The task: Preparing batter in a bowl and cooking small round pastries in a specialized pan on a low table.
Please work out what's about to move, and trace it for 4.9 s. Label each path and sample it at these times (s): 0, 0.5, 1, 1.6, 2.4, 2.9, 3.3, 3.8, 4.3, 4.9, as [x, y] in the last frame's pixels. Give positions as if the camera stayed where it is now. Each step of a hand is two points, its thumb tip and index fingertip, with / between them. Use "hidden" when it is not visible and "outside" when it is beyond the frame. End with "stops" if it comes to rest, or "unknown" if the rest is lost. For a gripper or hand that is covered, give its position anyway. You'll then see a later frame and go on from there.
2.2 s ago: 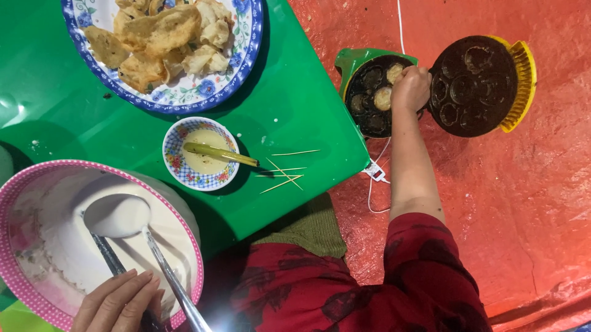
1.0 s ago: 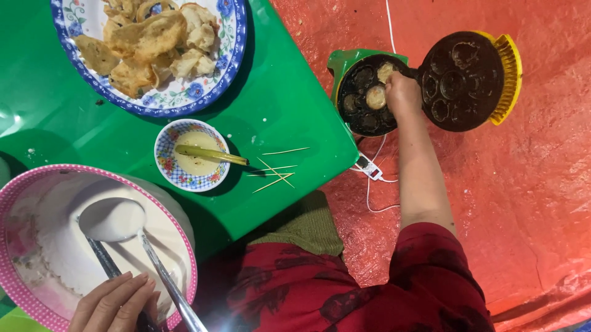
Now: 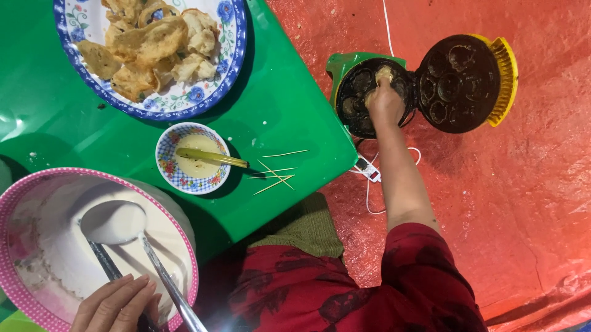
short wooden toothpick: hidden hidden hidden [394, 72] [395, 77] hidden hidden hidden [383, 92] hidden
right hand: [381, 89]/[384, 81] [401, 79]/[400, 81] [402, 75]/[401, 78] [402, 74]/[400, 76] [404, 80]/[400, 83] [393, 89]/[392, 86] [397, 86]/[398, 84] [389, 84]/[388, 83] [391, 92]/[387, 89] [365, 95]/[370, 98]

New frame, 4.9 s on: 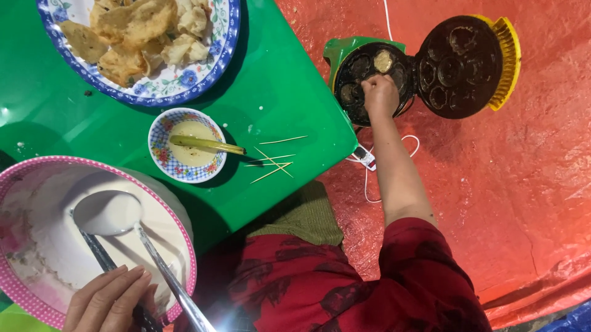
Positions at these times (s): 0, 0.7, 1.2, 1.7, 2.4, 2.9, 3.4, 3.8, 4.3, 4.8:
left hand: [152, 288]/[146, 281] [149, 292]/[145, 285] [151, 293]/[147, 284] [148, 291]/[143, 285] [149, 293]/[145, 284] [150, 292]/[144, 286] [149, 292]/[143, 286] [149, 293]/[144, 286] [146, 294]/[142, 284] [144, 313]/[139, 294]
right hand: [364, 83]/[368, 87] [367, 86]/[365, 91] [368, 91]/[368, 96] [370, 98]/[373, 97] [383, 96]/[384, 98] [379, 101]/[383, 101] [377, 103]/[376, 104] [369, 107]/[377, 98] [392, 100]/[390, 99] [280, 164]/[277, 165]

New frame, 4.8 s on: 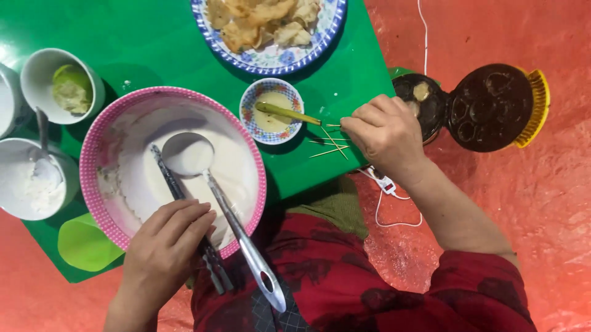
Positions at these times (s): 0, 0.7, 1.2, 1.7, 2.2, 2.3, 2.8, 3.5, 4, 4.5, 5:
wooden toothpick: [336, 125] [352, 131] [359, 166] [398, 171] [408, 178] [410, 177] [419, 120] [389, 123] [393, 121] stops
left hand: [208, 233]/[211, 212] [188, 269]/[201, 234] [354, 191]/[343, 174] [427, 186]/[410, 181] [434, 177]/[422, 175] [434, 173]/[420, 175] [295, 230]/[306, 173] [144, 278]/[137, 248] [167, 264]/[175, 244] [178, 254]/[185, 234] [184, 256]/[186, 233]
right hand: [346, 122]/[345, 121] [362, 143]/[358, 138] [374, 186]/[377, 181] [431, 176]/[437, 176] [438, 179]/[445, 173] [439, 176]/[446, 171] [437, 123]/[436, 123] [403, 124]/[403, 124] [404, 121]/[404, 121] [399, 121]/[398, 121] [397, 124]/[399, 125]

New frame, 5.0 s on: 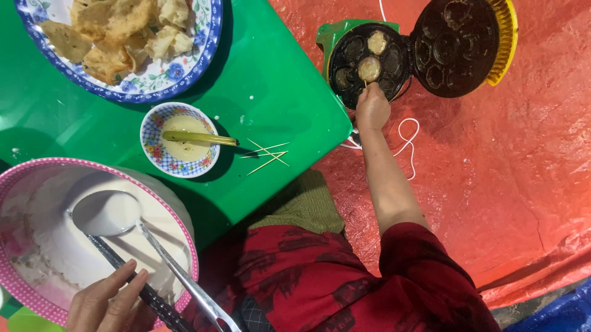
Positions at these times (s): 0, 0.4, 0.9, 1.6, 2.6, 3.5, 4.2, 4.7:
right hand: [367, 92]/[369, 92] [377, 86]/[376, 87] [370, 83]/[370, 85] [387, 91]/[385, 91] [385, 75]/[385, 75] [380, 92]/[380, 93] [372, 91]/[371, 95] [371, 84]/[372, 86]

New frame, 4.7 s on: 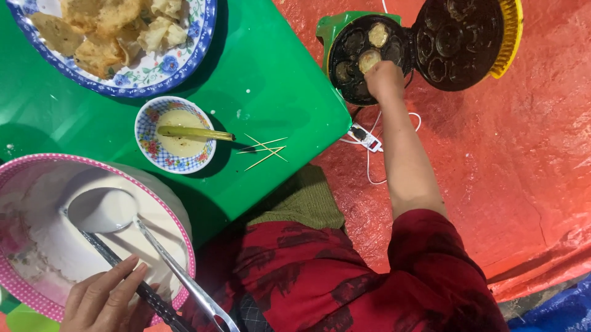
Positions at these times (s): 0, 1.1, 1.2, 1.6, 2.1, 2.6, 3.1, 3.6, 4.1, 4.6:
right hand: [371, 75]/[371, 77] [389, 74]/[389, 77] [392, 76]/[390, 80] [393, 76]/[392, 80] [392, 73]/[390, 77] [390, 72]/[389, 76] [391, 72]/[391, 75] [391, 68]/[390, 72] [393, 68]/[394, 69] [382, 71]/[384, 72]

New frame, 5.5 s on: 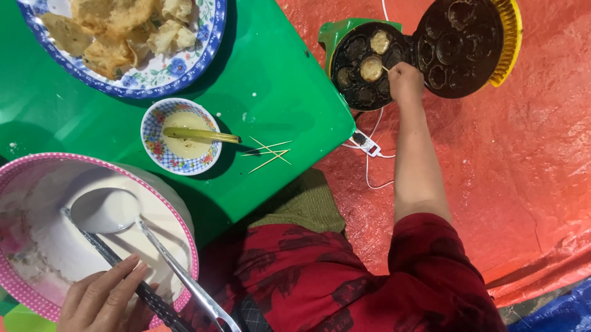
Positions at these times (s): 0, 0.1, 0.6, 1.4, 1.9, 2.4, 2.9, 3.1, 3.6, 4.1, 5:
left hand: [153, 290]/[143, 268] [152, 290]/[143, 268] [154, 293]/[141, 270] [154, 294]/[141, 271] [153, 292]/[143, 270] [155, 293]/[143, 269] [153, 292]/[142, 271] [152, 293]/[142, 274] [152, 292]/[141, 276] [156, 296]/[145, 278] [151, 301]/[146, 282]
right hand: [393, 73]/[391, 77] [394, 74]/[391, 78] [385, 78]/[376, 74] [377, 65]/[378, 63] [375, 68]/[371, 61] [378, 64]/[377, 62] [395, 55]/[395, 58] [390, 55]/[391, 55] [382, 61]/[381, 66] [386, 58]/[387, 60] [401, 45]/[402, 47]

